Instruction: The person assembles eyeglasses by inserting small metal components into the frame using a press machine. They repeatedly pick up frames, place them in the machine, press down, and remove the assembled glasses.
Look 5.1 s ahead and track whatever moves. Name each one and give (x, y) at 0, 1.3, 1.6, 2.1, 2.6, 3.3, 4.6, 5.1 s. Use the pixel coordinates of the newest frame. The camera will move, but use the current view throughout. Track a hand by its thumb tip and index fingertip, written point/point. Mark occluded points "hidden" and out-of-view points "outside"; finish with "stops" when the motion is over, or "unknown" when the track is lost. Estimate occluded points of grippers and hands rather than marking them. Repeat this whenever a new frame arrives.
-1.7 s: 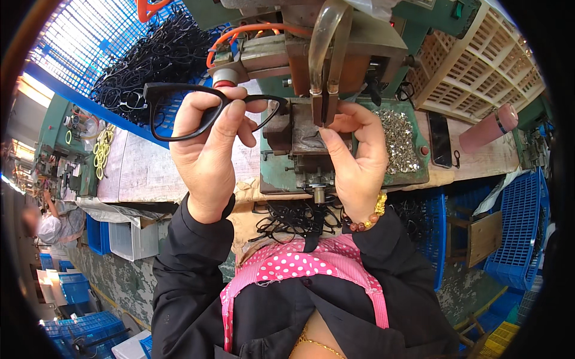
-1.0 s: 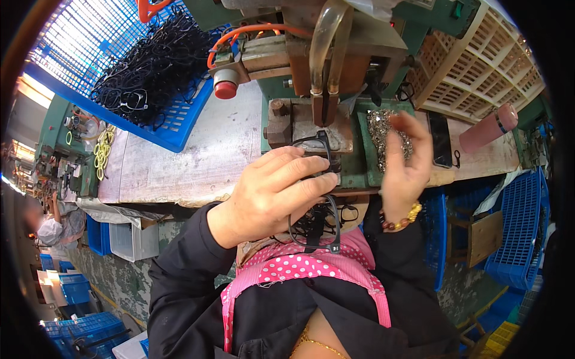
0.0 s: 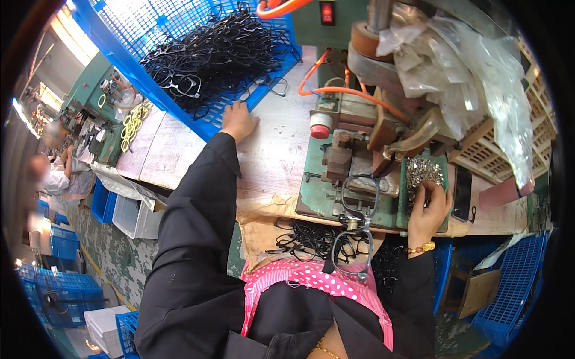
black eyeglass frame: (265, 87) (253, 163) (258, 159) (291, 126) (358, 223) (356, 224) (348, 222) (348, 222)
black eyeglass frame: hidden hidden hidden hidden hidden hidden (269, 112) (260, 138)
left hand: (253, 115)/(245, 102) (255, 174)/(257, 175) (266, 167)/(269, 163) (305, 133)/(302, 120) (354, 227)/(372, 214) (353, 228)/(373, 215) (268, 122)/(259, 116) (251, 150)/(252, 142)
right hand: (424, 188)/(424, 186) (428, 190)/(431, 182) (412, 188)/(413, 181) (373, 170)/(389, 158) (395, 175)/(407, 153) (413, 187)/(416, 186) (416, 193)/(413, 193) (422, 187)/(421, 174)

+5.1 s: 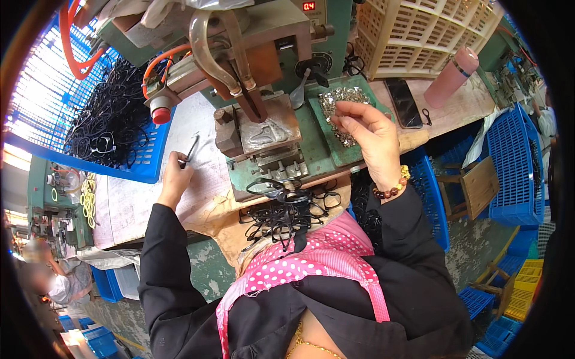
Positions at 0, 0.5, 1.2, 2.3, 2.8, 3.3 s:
black eyeglass frame: (189, 153) (180, 169) (164, 135) (275, 187) (276, 189) (258, 188)
small metal hinge: (331, 118) (313, 117) (268, 123) hidden hidden hidden
left hand: (186, 168)/(183, 160) (187, 168)/(186, 161) (178, 133)/(168, 127) (279, 195)/(286, 173) (280, 195)/(287, 173) (259, 186)/(269, 171)
right hand: (344, 118)/(337, 106) (321, 124)/(315, 110) (271, 128)/(279, 106) (343, 105)/(345, 86) (346, 125)/(348, 121) (327, 118)/(327, 110)

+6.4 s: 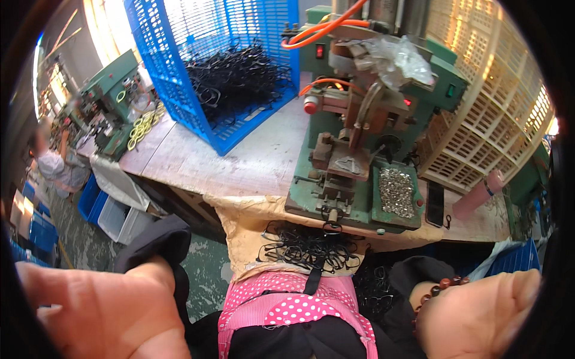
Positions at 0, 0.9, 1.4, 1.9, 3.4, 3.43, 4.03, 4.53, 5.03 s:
bunch of black eyeglass frames: hidden (242, 84) (249, 86) (250, 94) (262, 155) stops
black eyeglass frame: hidden hidden hidden hidden hidden hidden (274, 235) (268, 232) (259, 217)
right hand: (472, 341)/(507, 319) (391, 197)/(394, 195) (398, 206)/(407, 200) (398, 199)/(401, 199) (390, 185)/(393, 185) (391, 186)/(394, 185) (395, 182)/(398, 180) stops

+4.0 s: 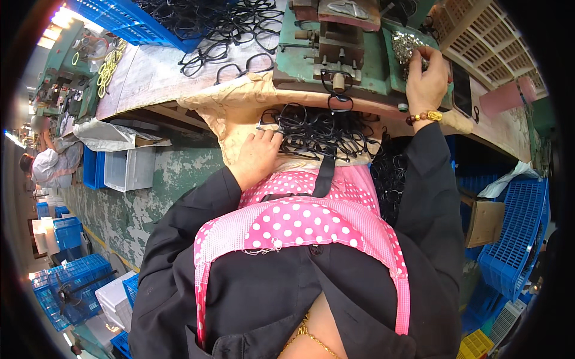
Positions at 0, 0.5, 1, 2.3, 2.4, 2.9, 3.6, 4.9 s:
black eyeglass frame: (272, 126) (258, 121) (245, 105) hidden hidden hidden hidden hidden
black eyeglass frame: hidden hidden hidden hidden hidden (244, 141) (256, 149) hidden
left hand: (280, 157)/(279, 142) (252, 125)/(267, 126) (243, 119)/(252, 115) (318, 164)/(319, 156) (317, 164)/(318, 158) (238, 129)/(240, 123) (234, 135)/(236, 139) (275, 166)/(277, 161)

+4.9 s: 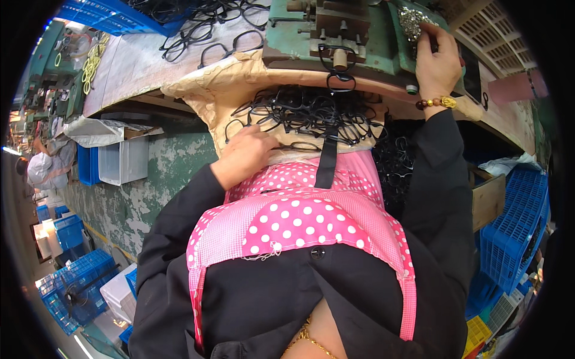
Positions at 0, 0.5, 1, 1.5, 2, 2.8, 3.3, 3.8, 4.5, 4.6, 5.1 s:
black eyeglass frame: (338, 70) (338, 70) (338, 70) (338, 70) (338, 70) (338, 70) (338, 70) (344, 82) hidden hidden hidden
black eyeglass frame: (286, 147) (261, 121) (247, 109) hidden hidden hidden hidden hidden hidden hidden hidden
black eyeglass frame: hidden hidden hidden hidden hidden hidden (203, 93) (204, 57) outside outside outside
left hand: (270, 152)/(272, 146) (239, 125)/(254, 130) (230, 122)/(236, 123) (278, 127)/(280, 117) (251, 126)/(254, 129) (283, 111)/(288, 103) (204, 89)/(203, 92) (199, 50)/(211, 58) outside outside outside
right hand: (424, 32)/(423, 24) (425, 33)/(424, 25) (425, 33)/(423, 24) (426, 32)/(423, 24) (425, 33)/(424, 24) (422, 31)/(423, 23) (423, 48)/(421, 40) (350, 74)/(345, 66) outside outside outside

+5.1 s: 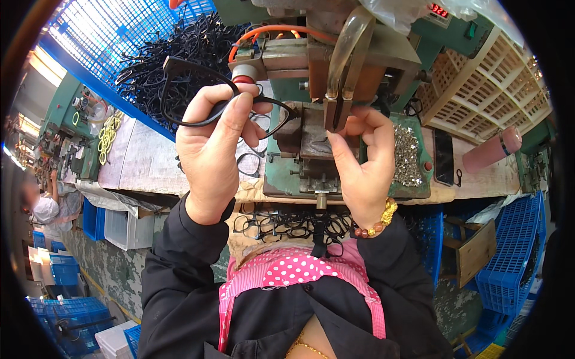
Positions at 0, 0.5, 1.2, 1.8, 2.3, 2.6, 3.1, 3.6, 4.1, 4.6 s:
black eyeglass frame: (229, 101) (318, 197) (315, 199) (315, 197) (315, 197) (315, 197) hidden hidden hidden hidden
black eyeglass frame: (251, 160) (251, 160) (244, 164) (238, 167) (218, 167) (231, 156) (227, 116) (226, 111) (255, 138) (316, 198)
small metal hinge: hidden hidden hidden hidden hidden (368, 143) (342, 136) (325, 130) hidden hidden
left hand: (241, 100)/(243, 90) (317, 204)/(335, 185) (293, 185)/(314, 171) (239, 177)/(241, 170) (212, 147)/(218, 143) (256, 172)/(248, 143) (231, 102)/(252, 111) (236, 95)/(255, 105) (270, 129)/(282, 145) (326, 180)/(336, 202)
right hand: (332, 138)/(353, 111) (375, 141)/(383, 115) (384, 161)/(388, 148) (398, 159)/(399, 154) (393, 160)/(392, 153) (372, 153)/(371, 144) (337, 140)/(349, 123) (325, 135)/(350, 102) (329, 136)/(350, 102) (415, 146)/(423, 128)

